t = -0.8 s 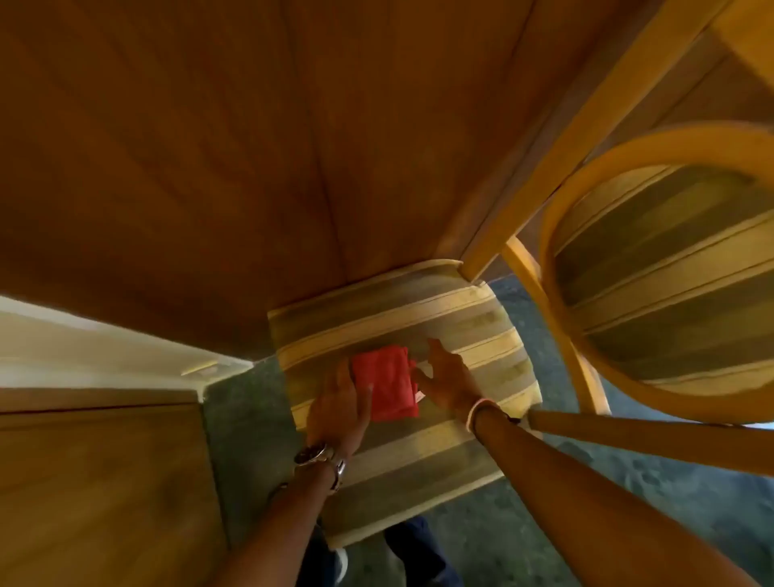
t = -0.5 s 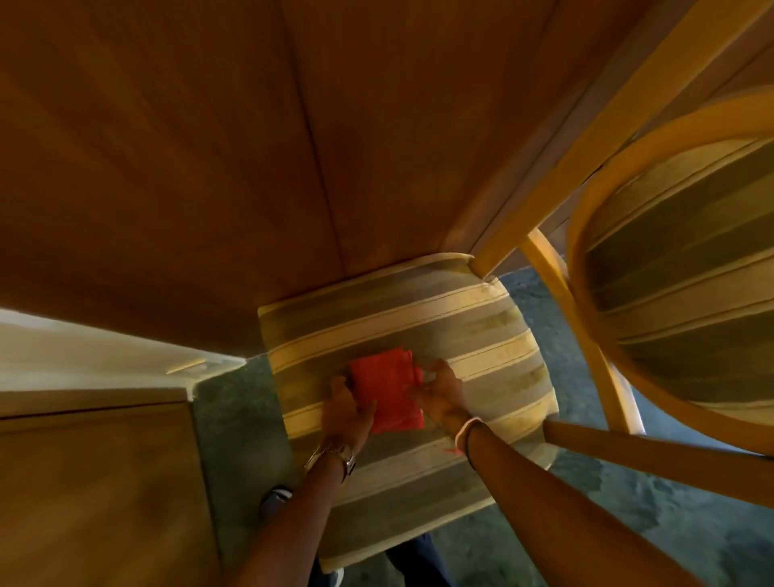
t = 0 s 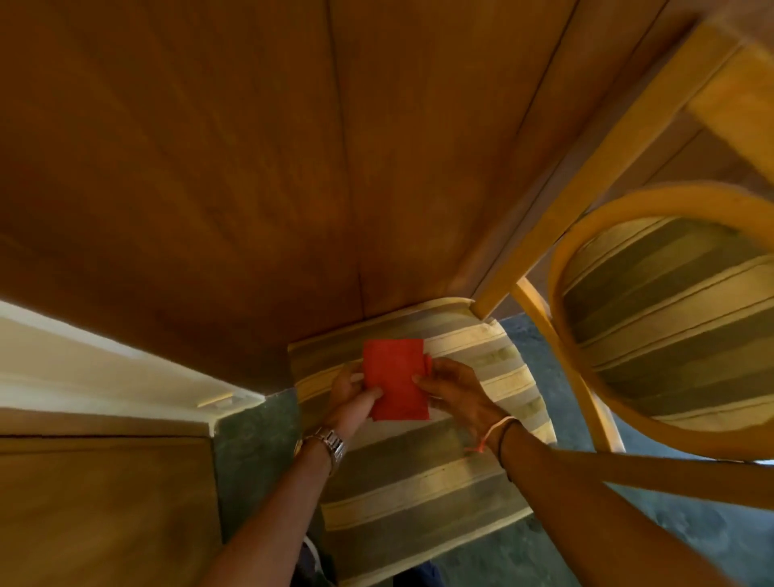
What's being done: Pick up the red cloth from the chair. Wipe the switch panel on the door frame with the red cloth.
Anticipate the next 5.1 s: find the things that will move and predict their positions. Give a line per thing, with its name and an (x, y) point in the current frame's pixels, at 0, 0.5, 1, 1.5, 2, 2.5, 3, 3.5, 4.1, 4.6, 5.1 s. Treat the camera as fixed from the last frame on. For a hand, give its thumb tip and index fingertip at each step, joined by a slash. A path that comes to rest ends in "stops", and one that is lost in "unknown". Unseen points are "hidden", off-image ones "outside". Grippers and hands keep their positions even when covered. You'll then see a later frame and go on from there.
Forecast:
folded red cloth: (395, 379) (352, 215) hidden hidden hidden hidden hidden hidden hidden hidden hidden
left hand: (384, 389)/(374, 368) (321, 241)/(307, 193) unknown
right hand: (414, 378)/(416, 368) (396, 236)/(417, 205) unknown

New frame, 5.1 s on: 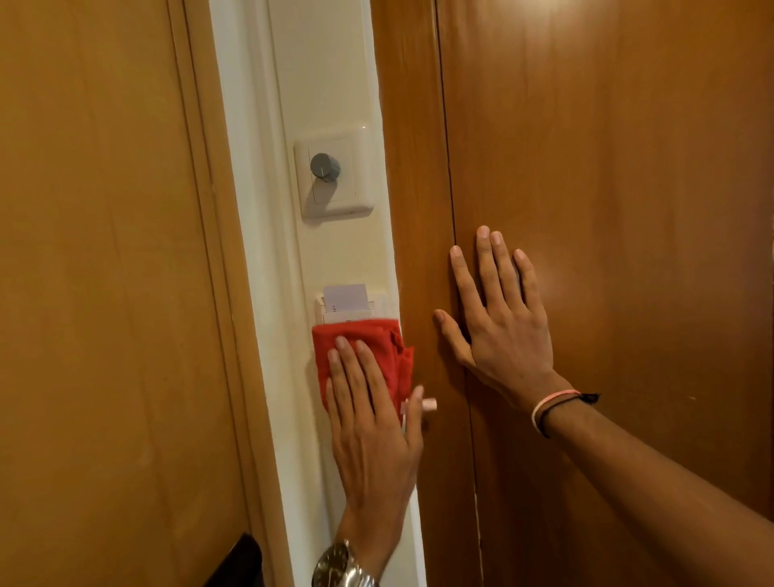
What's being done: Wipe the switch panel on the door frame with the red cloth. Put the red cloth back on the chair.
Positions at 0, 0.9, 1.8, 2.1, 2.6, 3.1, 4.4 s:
folded red cloth: (362, 366) (364, 359) (370, 349) (336, 339) (376, 357) (390, 342) outside
left hand: (416, 388)/(353, 347) (402, 382)/(359, 342) (397, 372)/(361, 332) (365, 362)/(323, 330) (373, 369)/(357, 322) (368, 333)/(356, 305) outside
right hand: (442, 307)/(465, 245) (439, 301)/(463, 239) (446, 297)/(469, 235) (440, 303)/(465, 242) (420, 332)/(425, 292) (403, 333)/(425, 319) outside

